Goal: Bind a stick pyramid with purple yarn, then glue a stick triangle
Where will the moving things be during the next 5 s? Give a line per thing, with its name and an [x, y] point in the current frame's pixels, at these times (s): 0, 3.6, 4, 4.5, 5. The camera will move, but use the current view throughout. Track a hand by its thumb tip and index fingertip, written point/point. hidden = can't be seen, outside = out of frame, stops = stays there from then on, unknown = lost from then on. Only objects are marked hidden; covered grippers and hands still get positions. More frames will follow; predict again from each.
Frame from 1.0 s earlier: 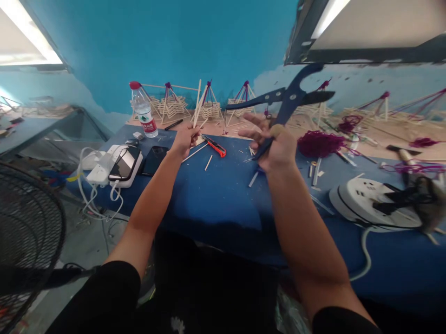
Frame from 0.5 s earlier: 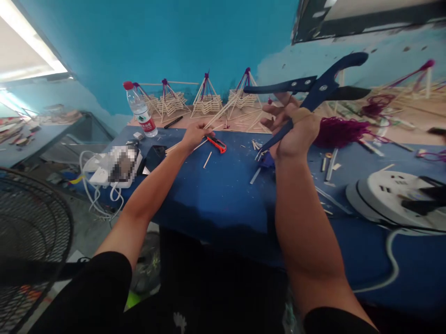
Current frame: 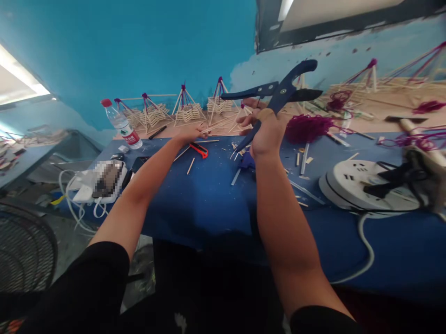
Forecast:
dark blue cutting shears: [280, 95] hidden [223, 125] [213, 134] [209, 137]
long wooden stick: [217, 124] [202, 118] [196, 117] [202, 112] [207, 119]
long wooden stick: hidden [170, 110] [188, 113] [178, 106] [189, 110]
left hand: [206, 138]/[208, 137] [195, 135]/[190, 142] [191, 129]/[192, 140] [191, 131]/[185, 138] [193, 134]/[188, 141]

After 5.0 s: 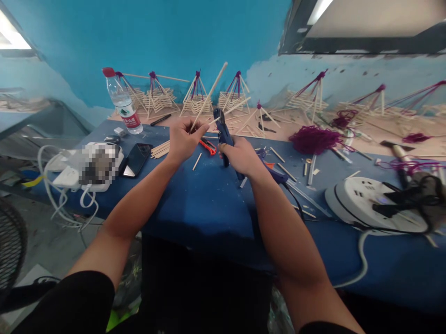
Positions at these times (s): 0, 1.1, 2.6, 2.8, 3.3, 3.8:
long wooden stick: [227, 111] [219, 106] [222, 109] stops
right hand: [219, 146]/[219, 150] [214, 146]/[219, 155] [216, 146]/[220, 157] stops

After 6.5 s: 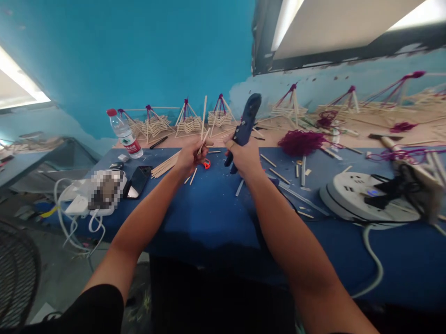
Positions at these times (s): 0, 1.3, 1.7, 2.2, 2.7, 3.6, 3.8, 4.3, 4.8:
dark blue cutting shears: [245, 127] [266, 126] [285, 121] [276, 120] [232, 130] [234, 133] [229, 133] [223, 141] [221, 142]
long wooden stick: [203, 141] [185, 121] [209, 148] stops
long wooden stick: [204, 119] [189, 119] [192, 121] [195, 122] [200, 125] [195, 136] [194, 138] [204, 143] [208, 148]
short wooden stick piece: [188, 177] [188, 177] [188, 177] [188, 177] [188, 177] [198, 162] [201, 158] [206, 162] [204, 168]
left hand: [206, 138]/[206, 147] [197, 143]/[196, 141] [202, 152]/[201, 151] [204, 147]/[204, 145] [196, 141]/[195, 137] unknown
right hand: [221, 139]/[229, 139] [239, 127]/[241, 128] [259, 119]/[258, 122] [249, 122]/[248, 124] [216, 142]/[220, 141] [216, 144]/[220, 143] [210, 151]/[217, 147] [206, 162]/[211, 154] [209, 162]/[213, 153]

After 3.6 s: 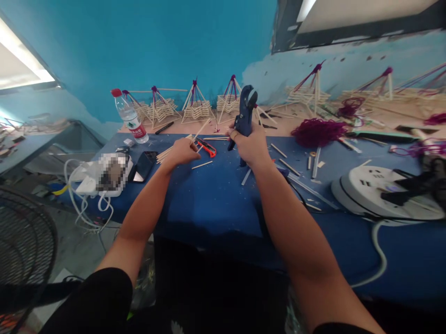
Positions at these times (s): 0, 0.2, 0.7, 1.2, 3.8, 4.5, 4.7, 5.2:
dark blue cutting shears: [245, 119] [240, 118] [232, 127] [231, 128] hidden [245, 125] [245, 124] [279, 112]
long wooden stick: [203, 121] [202, 123] [212, 129] [216, 135] [222, 129] [239, 120] [240, 119] [228, 122]
short wooden stick piece: [205, 149] [208, 145] [213, 149] [210, 156] [216, 156] hidden hidden hidden
right hand: [225, 130]/[229, 129] [218, 137]/[225, 134] [213, 149]/[219, 141] [216, 149]/[221, 140] unknown

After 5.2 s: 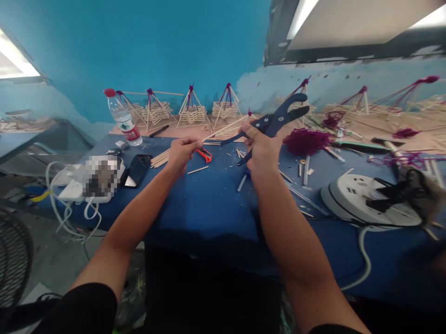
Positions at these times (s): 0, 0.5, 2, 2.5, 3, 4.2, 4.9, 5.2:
dark blue cutting shears: [275, 122] [277, 119] [253, 137] [240, 135] [236, 138] [242, 131] stops
long wooden stick: [226, 128] [227, 130] [187, 139] [177, 121] [179, 118] [178, 111] [180, 114] [182, 117]
short wooden stick piece: hidden hidden hidden [205, 136] [199, 139] [196, 142] stops
left hand: [205, 143]/[201, 145] [204, 144]/[201, 145] [214, 133]/[218, 140] [209, 128]/[209, 136] [205, 132]/[205, 140] [202, 141]/[202, 144] [201, 144]/[202, 145] [201, 147]/[201, 147]
right hand: [240, 123]/[248, 124] [244, 123]/[253, 122] [224, 134]/[234, 135] [209, 142]/[220, 138] [202, 148]/[214, 143] [212, 140]/[219, 137] [212, 137]/[221, 133] [213, 137]/[223, 132]

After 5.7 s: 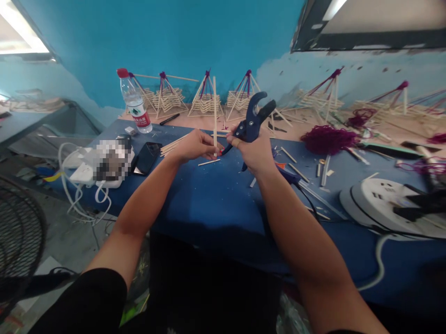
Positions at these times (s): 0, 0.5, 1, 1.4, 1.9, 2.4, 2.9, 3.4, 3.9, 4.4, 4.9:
dark blue cutting shears: [251, 123] [249, 125] [256, 122] [256, 123] [264, 119] [236, 129] [233, 128] [232, 128] [232, 128] [231, 134] [229, 137]
long wooden stick: [215, 111] [231, 120] [237, 120] [242, 115] [236, 107] [240, 99] [251, 109] [253, 114] [250, 111] [243, 118] [240, 120]
short wooden stick piece: [215, 142] [224, 147] [227, 144] [227, 144] [225, 138] [211, 130] [215, 132] [218, 130] [219, 130] [218, 137] [217, 139]
left hand: [219, 152]/[221, 154] [223, 162]/[225, 162] [225, 156]/[226, 158] [225, 156]/[226, 157] [226, 149]/[225, 151] [216, 130]/[211, 141] [216, 132]/[218, 137] [215, 132]/[214, 136] [213, 136]/[211, 144] [212, 142]/[209, 149] [206, 147]/[208, 148]
right hand: [224, 137]/[232, 131] [221, 142]/[230, 136] [226, 137]/[237, 132] [228, 137]/[238, 132] [237, 127]/[241, 125] [234, 140]/[237, 124] [233, 142]/[235, 126] [233, 143]/[234, 127] [233, 142]/[235, 137] [228, 144]/[236, 148] [227, 147]/[237, 148]

